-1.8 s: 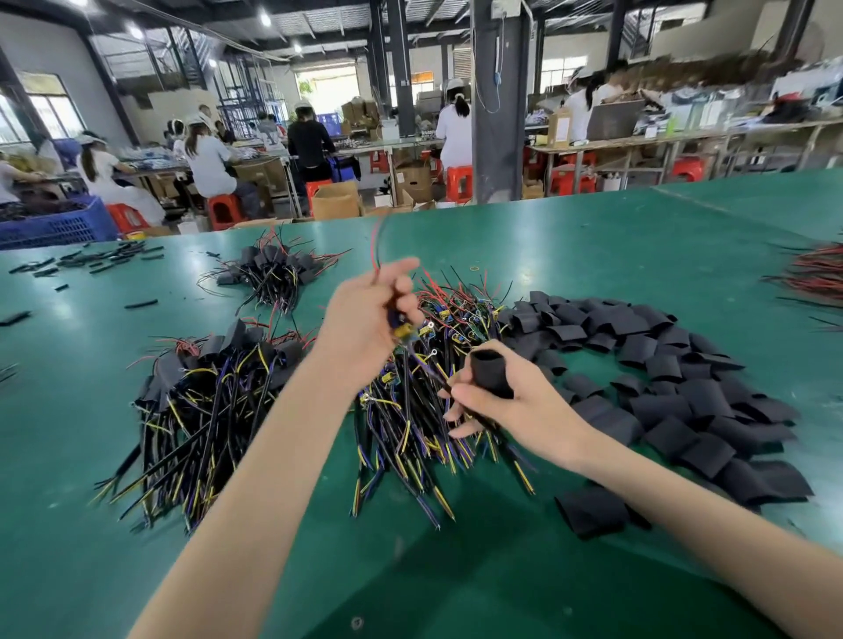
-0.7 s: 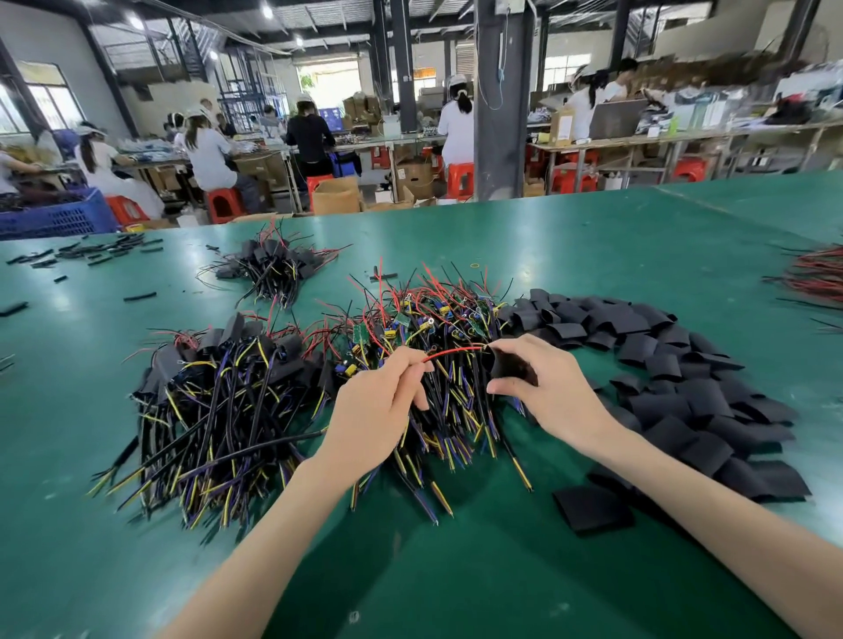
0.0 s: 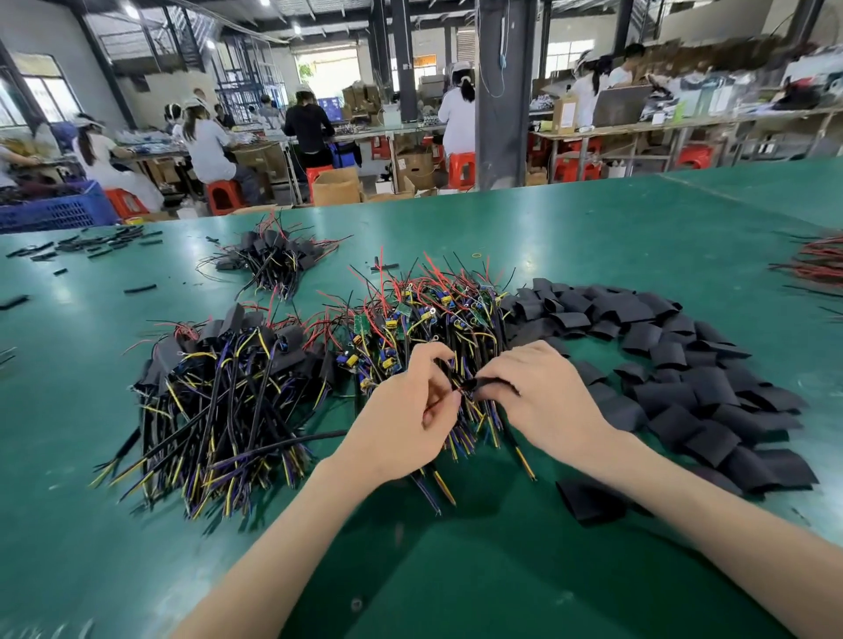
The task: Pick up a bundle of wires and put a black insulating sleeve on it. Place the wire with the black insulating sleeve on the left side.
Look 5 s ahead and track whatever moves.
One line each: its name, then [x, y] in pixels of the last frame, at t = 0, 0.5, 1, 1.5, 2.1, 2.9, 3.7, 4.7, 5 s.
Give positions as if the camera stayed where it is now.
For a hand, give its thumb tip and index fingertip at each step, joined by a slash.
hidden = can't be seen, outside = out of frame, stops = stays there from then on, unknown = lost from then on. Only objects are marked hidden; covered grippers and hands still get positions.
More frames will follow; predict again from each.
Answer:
wire bundle with small circuit board: [424, 395] [435, 383] [444, 379] [448, 386] [451, 381] [453, 381] [447, 376] hidden hidden
black insulating sleeve: [494, 383] [523, 357] [484, 378] [481, 385] [480, 381] [482, 384] [474, 380] hidden hidden
left hand: [460, 396]/[456, 358] [441, 392]/[427, 373] [453, 389]/[445, 366] [456, 396]/[444, 371] [447, 383]/[439, 358] [453, 391]/[446, 380] [443, 383]/[445, 366] [244, 353]/[210, 344] [370, 306]/[365, 291]
right hand: [478, 391]/[482, 388] [503, 361]/[505, 359] [474, 402]/[471, 360] [465, 407]/[459, 364] [466, 403]/[464, 362] [464, 401]/[457, 359] [460, 402]/[454, 349] [535, 368]/[541, 341] [522, 385]/[521, 358]

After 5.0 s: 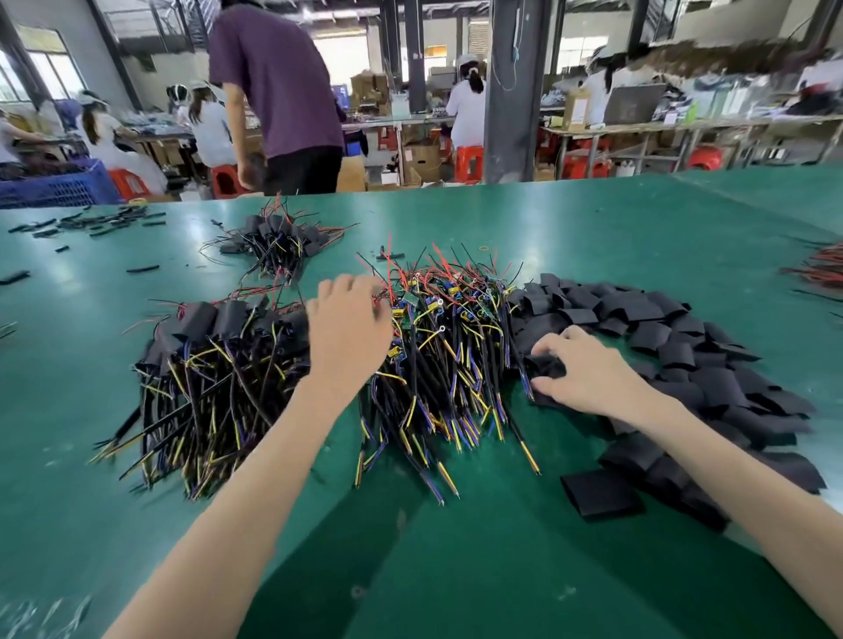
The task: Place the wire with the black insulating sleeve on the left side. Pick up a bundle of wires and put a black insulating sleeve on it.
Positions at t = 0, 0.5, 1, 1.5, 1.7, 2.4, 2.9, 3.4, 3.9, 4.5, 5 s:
wire bundle with small circuit board: hidden [401, 280] [334, 226] [379, 353] [379, 353] [378, 346] [378, 345] [393, 352] [433, 368] [458, 372] [463, 364]
black insulating sleeve: hidden hidden [552, 360] [558, 389] [559, 389] [541, 349] [531, 348] [527, 348] [502, 364] [527, 352] [512, 362]
left hand: [379, 293]/[374, 278] [400, 278]/[394, 262] [388, 195]/[391, 194] [402, 349]/[418, 332] [410, 345]/[419, 342] [412, 336]/[420, 335] [414, 336]/[421, 333] [426, 347]/[431, 341] [458, 361]/[473, 334] [469, 376]/[458, 392] [458, 361]/[462, 373]
right hand: [528, 379]/[528, 352] [571, 347]/[556, 330] [530, 368]/[534, 352] [546, 407]/[548, 379] [548, 410]/[544, 378] [517, 375]/[523, 341] [503, 375]/[514, 336] [506, 373]/[510, 335] [492, 384]/[492, 354] [512, 361]/[512, 344] [492, 384]/[491, 345]

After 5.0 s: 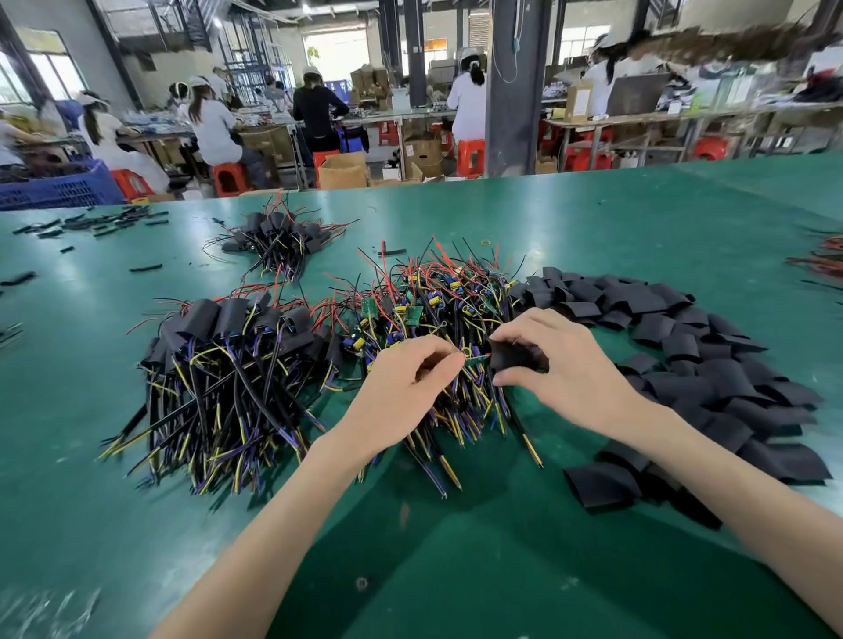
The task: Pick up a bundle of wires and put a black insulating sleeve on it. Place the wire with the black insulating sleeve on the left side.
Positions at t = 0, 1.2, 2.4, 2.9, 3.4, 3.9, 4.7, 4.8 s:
wire bundle with small circuit board: [464, 358] [464, 373] [299, 289] [268, 317] [242, 340] stops
black insulating sleeve: [514, 356] [499, 373] [319, 251] [280, 278] [246, 302] stops
wire bundle with small circuit board: hidden hidden hidden hidden hidden [502, 279] [373, 340] [372, 348]
black insulating sleeve: hidden hidden hidden hidden [544, 351] [547, 356] [533, 329] [534, 333]
left hand: [459, 355]/[462, 367] [464, 380]/[466, 372] [305, 288]/[306, 270] [307, 307]/[300, 284] [504, 265]/[497, 256] [506, 269]/[513, 247] [412, 323]/[409, 322] [411, 336]/[410, 334]
right hand: [493, 378]/[492, 339] [480, 396]/[479, 359] [542, 317]/[543, 299] [585, 341]/[588, 324] [567, 349]/[545, 339] [548, 367]/[530, 335] [527, 334]/[520, 310] [523, 343]/[515, 312]

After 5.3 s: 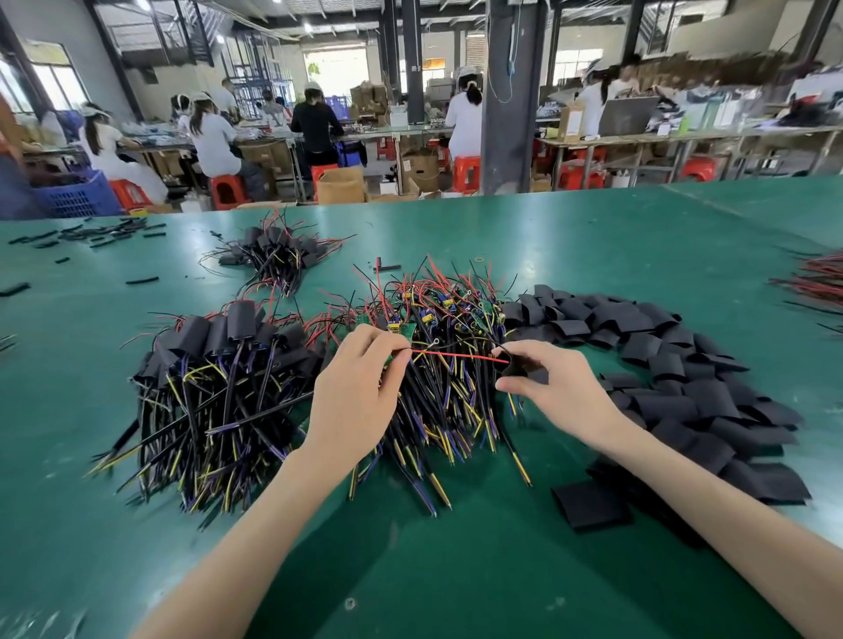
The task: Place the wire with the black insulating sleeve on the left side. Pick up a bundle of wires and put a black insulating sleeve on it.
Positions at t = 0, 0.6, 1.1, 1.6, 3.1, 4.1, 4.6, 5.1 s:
wire bundle with small circuit board: [366, 366] [377, 369] [424, 396] [440, 401] [449, 397] [450, 394] [445, 400] [405, 355]
black insulating sleeve: [522, 365] [516, 361] [480, 386] [488, 381] [481, 390] [473, 393] [466, 400] [430, 346]
left hand: [400, 352]/[400, 349] [414, 361]/[413, 357] [463, 407]/[459, 369] [458, 412]/[453, 369] [441, 397]/[441, 415] [450, 397]/[454, 404] [452, 404]/[454, 407] [410, 360]/[415, 362]
right hand: [495, 384]/[492, 350] [494, 379]/[494, 342] [471, 405]/[464, 367] [470, 393]/[470, 362] [472, 406]/[462, 368] [468, 409]/[458, 366] [469, 414]/[455, 372] [464, 398]/[472, 325]

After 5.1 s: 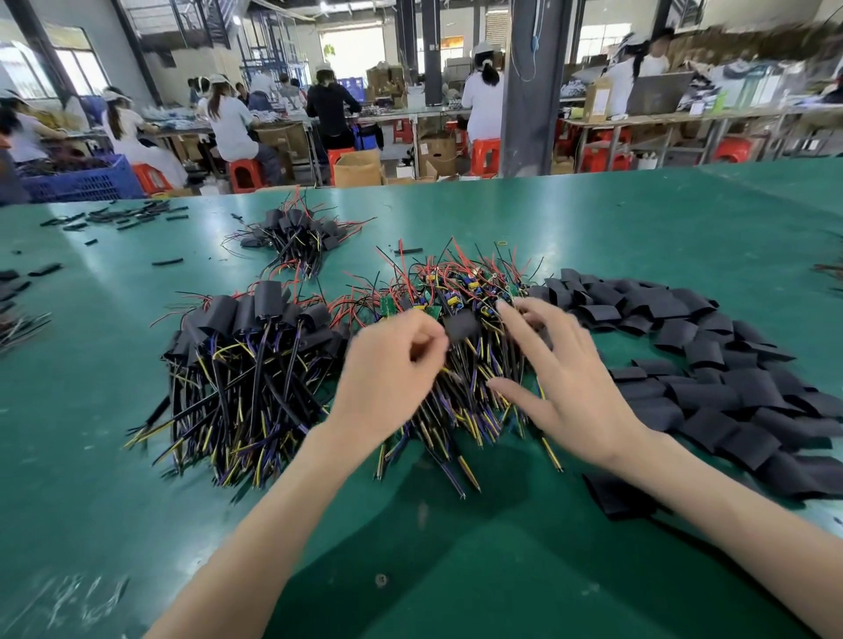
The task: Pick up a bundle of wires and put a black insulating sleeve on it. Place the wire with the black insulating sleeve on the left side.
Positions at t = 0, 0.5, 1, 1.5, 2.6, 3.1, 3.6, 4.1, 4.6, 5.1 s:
wire bundle with small circuit board: [435, 335] [242, 276] hidden hidden hidden hidden hidden hidden hidden hidden
black insulating sleeve: [461, 325] [261, 238] hidden hidden hidden hidden hidden hidden hidden hidden
wire bundle with small circuit board: hidden hidden hidden [397, 316] [348, 232] [382, 353] [380, 349] [382, 349] [436, 376] [471, 382]
black insulating sleeve: hidden hidden hidden hidden [598, 308] [567, 332] [555, 344] [546, 346] [520, 370] [528, 371]
left hand: [439, 339]/[445, 342] [241, 264]/[250, 278] [296, 305]/[294, 303] [399, 317]/[398, 299] [413, 216]/[403, 208] [416, 351]/[424, 347] [412, 342]/[415, 331] [415, 341]/[418, 330] [465, 384]/[483, 353] [479, 391]/[472, 355]
right hand: [494, 379]/[503, 305] [536, 365]/[533, 334] [633, 347]/[639, 331] [605, 333]/[586, 304] [588, 314]/[585, 263] [559, 341]/[546, 311] [531, 363]/[530, 314] [520, 374]/[527, 323] [499, 390]/[498, 349] [513, 376]/[509, 366]

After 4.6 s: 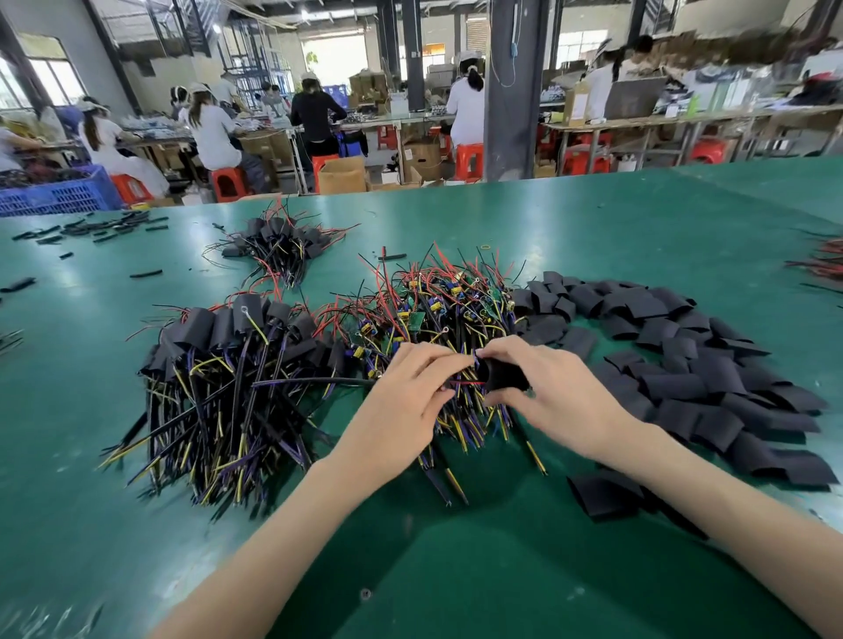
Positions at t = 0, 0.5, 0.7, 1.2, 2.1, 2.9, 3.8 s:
wire bundle with small circuit board: [419, 383] [455, 388] [461, 381] [463, 385] [451, 391] [248, 327] hidden
black insulating sleeve: [503, 374] [511, 375] [501, 377] [494, 378] [478, 396] [265, 289] hidden
left hand: [448, 391]/[465, 359] [462, 397]/[455, 362] [456, 386]/[452, 371] [455, 384]/[458, 377] [456, 395]/[449, 394] [255, 306]/[252, 288] [377, 314]/[409, 336]
right hand: [482, 396]/[480, 355] [496, 381]/[492, 371] [483, 395]/[478, 365] [481, 398]/[473, 357] [474, 412]/[460, 375] [522, 356]/[512, 337] [482, 421]/[472, 385]

